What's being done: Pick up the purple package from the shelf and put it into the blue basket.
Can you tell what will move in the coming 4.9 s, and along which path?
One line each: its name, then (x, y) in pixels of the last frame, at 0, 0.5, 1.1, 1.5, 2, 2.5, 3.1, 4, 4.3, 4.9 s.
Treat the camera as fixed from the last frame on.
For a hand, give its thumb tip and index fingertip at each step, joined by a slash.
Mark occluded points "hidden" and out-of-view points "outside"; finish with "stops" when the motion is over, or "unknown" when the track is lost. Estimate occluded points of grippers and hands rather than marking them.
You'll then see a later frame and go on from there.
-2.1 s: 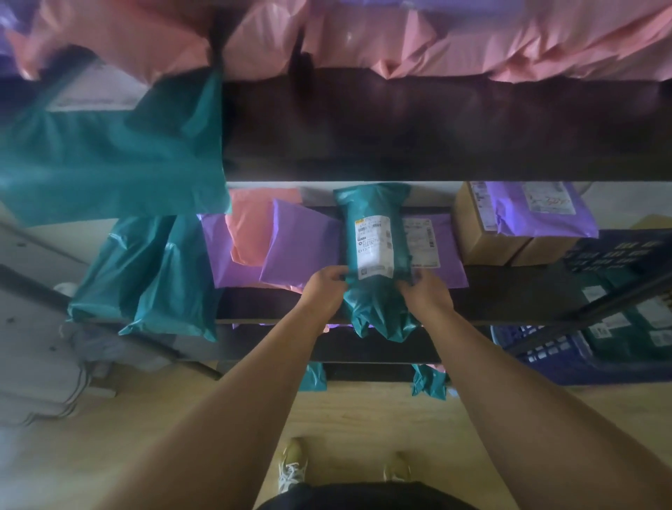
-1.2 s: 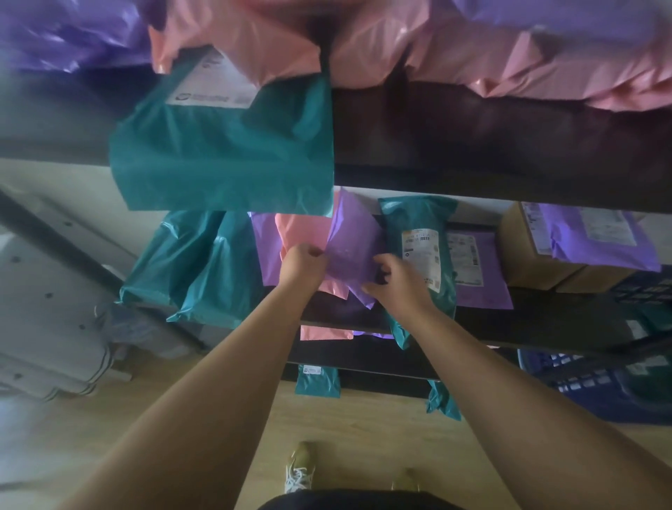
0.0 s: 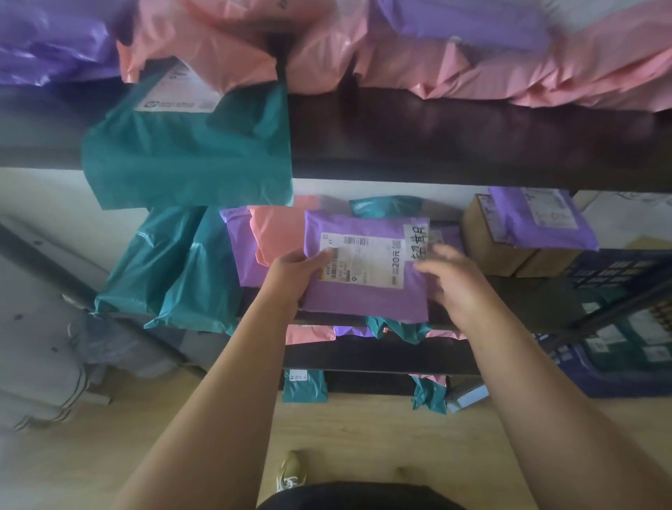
purple mailer package: (366, 267) (382, 275) (384, 252) (384, 245) (408, 262) (501, 338) outside outside outside (624, 315)
left hand: (335, 253)/(331, 260) (371, 243)/(358, 241) (354, 236)/(349, 264) (350, 230)/(350, 252) (389, 283)/(382, 279) (471, 349)/(460, 338) outside outside outside (640, 334)/(620, 326)
right hand: (405, 263)/(408, 248) (406, 267)/(406, 258) (409, 259)/(399, 254) (412, 264)/(400, 262) (435, 278)/(426, 278) (509, 386)/(503, 374) outside outside outside (667, 333)/(656, 324)

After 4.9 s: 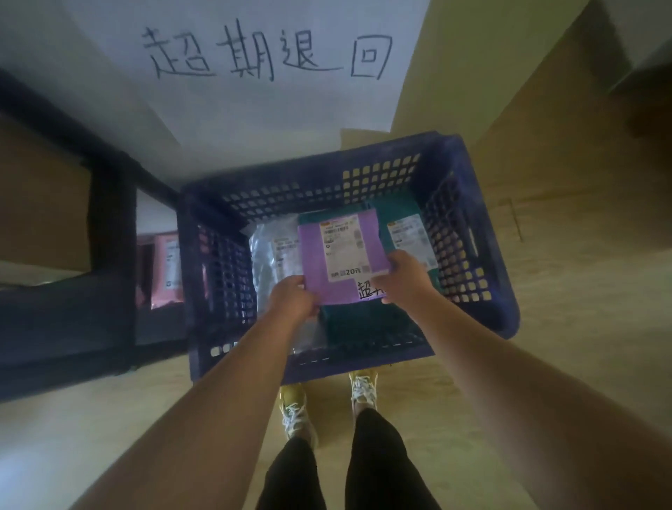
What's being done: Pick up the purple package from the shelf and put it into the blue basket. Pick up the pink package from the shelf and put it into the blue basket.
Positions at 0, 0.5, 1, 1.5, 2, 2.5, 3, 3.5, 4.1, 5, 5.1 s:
purple mailer package: (343, 257) (340, 243) stops
left hand: (318, 300)/(313, 283) (313, 284)/(306, 255) (290, 313)/(287, 277) (191, 388)/(207, 367) outside outside outside outside outside outside outside
right hand: (377, 281)/(378, 265) (368, 265)/(368, 253) (367, 271)/(374, 262) (281, 337)/(284, 324) outside/(33, 505) outside outside outside outside outside outside

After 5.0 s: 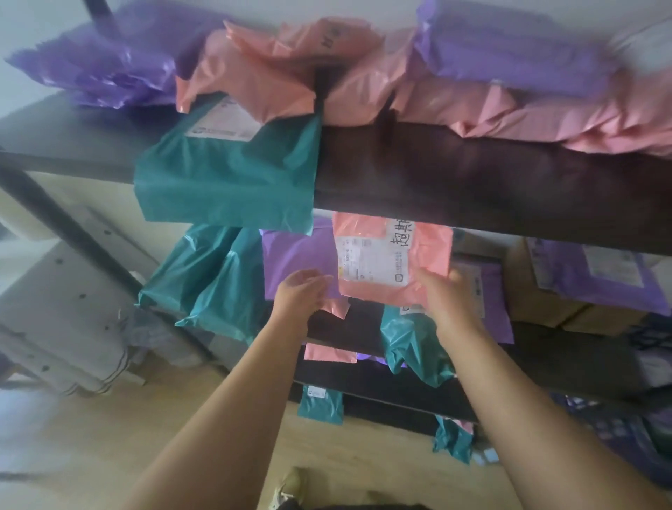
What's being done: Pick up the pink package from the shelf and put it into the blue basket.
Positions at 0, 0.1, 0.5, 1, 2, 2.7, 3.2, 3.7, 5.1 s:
pink mailer package with handwritten sticker: (392, 261) (392, 265) (361, 292) (366, 311) (349, 279) (359, 278) (480, 383) outside outside
left hand: (331, 278)/(322, 276) (336, 277)/(324, 279) (329, 289)/(325, 283) (341, 271)/(339, 254) (307, 233)/(314, 268) (322, 254)/(327, 266) (435, 372)/(448, 362) outside outside
right hand: (411, 260)/(415, 271) (411, 278)/(411, 282) (390, 291)/(397, 290) (384, 288)/(383, 285) (382, 270)/(377, 283) (382, 326)/(381, 313) (479, 440)/(484, 435) outside outside

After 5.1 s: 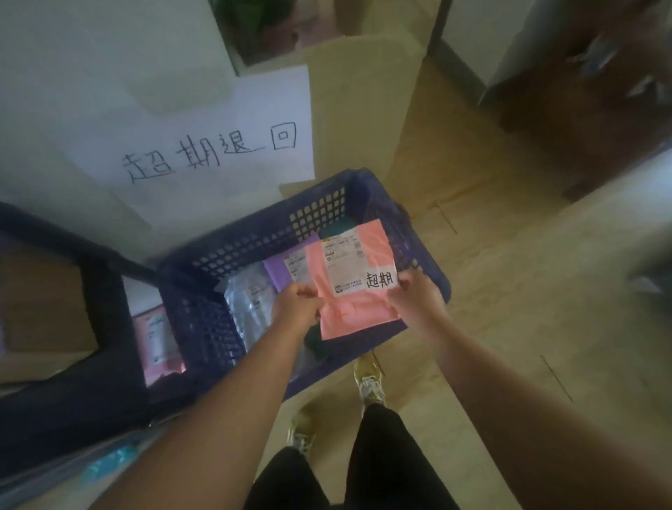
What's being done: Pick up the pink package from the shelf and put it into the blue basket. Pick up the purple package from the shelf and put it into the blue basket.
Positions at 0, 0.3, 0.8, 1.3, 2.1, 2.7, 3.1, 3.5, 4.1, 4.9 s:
pink mailer package with handwritten sticker: (354, 279) (341, 263) (337, 259) stops
left hand: (322, 302)/(317, 293) (326, 278)/(322, 272) (329, 273)/(315, 264) (309, 313)/(303, 304) outside outside outside outside outside outside
right hand: (396, 300)/(389, 294) (376, 264)/(374, 253) (365, 267)/(360, 253) (355, 286)/(356, 282) outside outside outside outside outside outside

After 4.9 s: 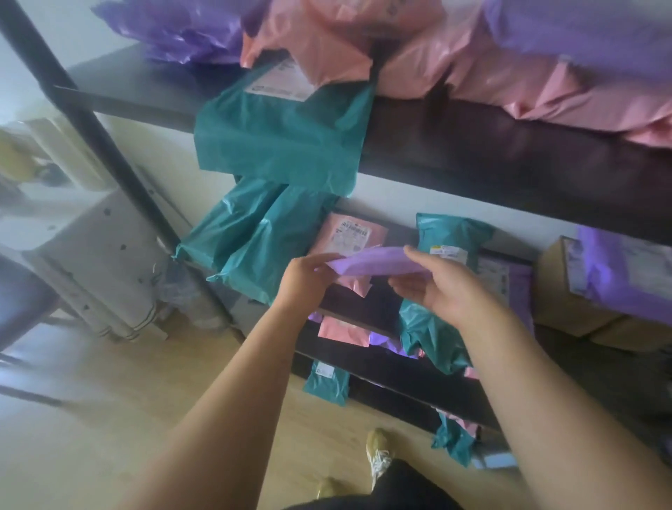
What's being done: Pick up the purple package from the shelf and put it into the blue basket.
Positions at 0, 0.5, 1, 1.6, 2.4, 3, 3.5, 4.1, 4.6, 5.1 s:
purple mailer package with red writing: (378, 262) (366, 277) (376, 273) (366, 267) (373, 267) (500, 329) outside outside outside (635, 430)
left hand: (329, 271)/(343, 261) (340, 270)/(341, 280) (327, 312)/(330, 305) (315, 250)/(294, 220) (331, 271)/(337, 280) (503, 361)/(502, 356) outside outside outside outside
right hand: (401, 251)/(396, 259) (390, 303)/(392, 297) (415, 295)/(441, 265) (401, 278)/(408, 293) (398, 288)/(396, 288) (574, 417)/(574, 406) outside outside outside outside

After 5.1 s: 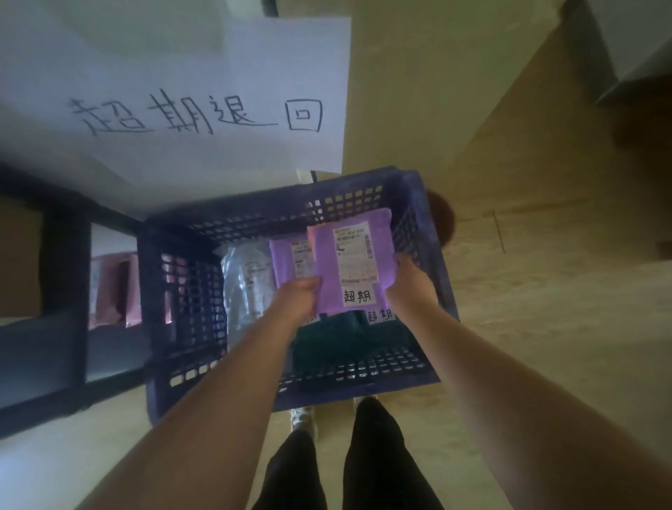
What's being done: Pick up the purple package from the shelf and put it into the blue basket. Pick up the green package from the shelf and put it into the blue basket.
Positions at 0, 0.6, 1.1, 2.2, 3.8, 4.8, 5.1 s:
purple mailer package with red writing: (354, 263) (360, 259) (366, 217) (366, 217) hidden hidden hidden
left hand: (316, 290)/(325, 281) (312, 317)/(308, 302) (199, 407)/(203, 378) outside outside outside outside
right hand: (392, 270)/(392, 264) (369, 290)/(374, 268) (271, 352)/(273, 305) outside outside outside outside

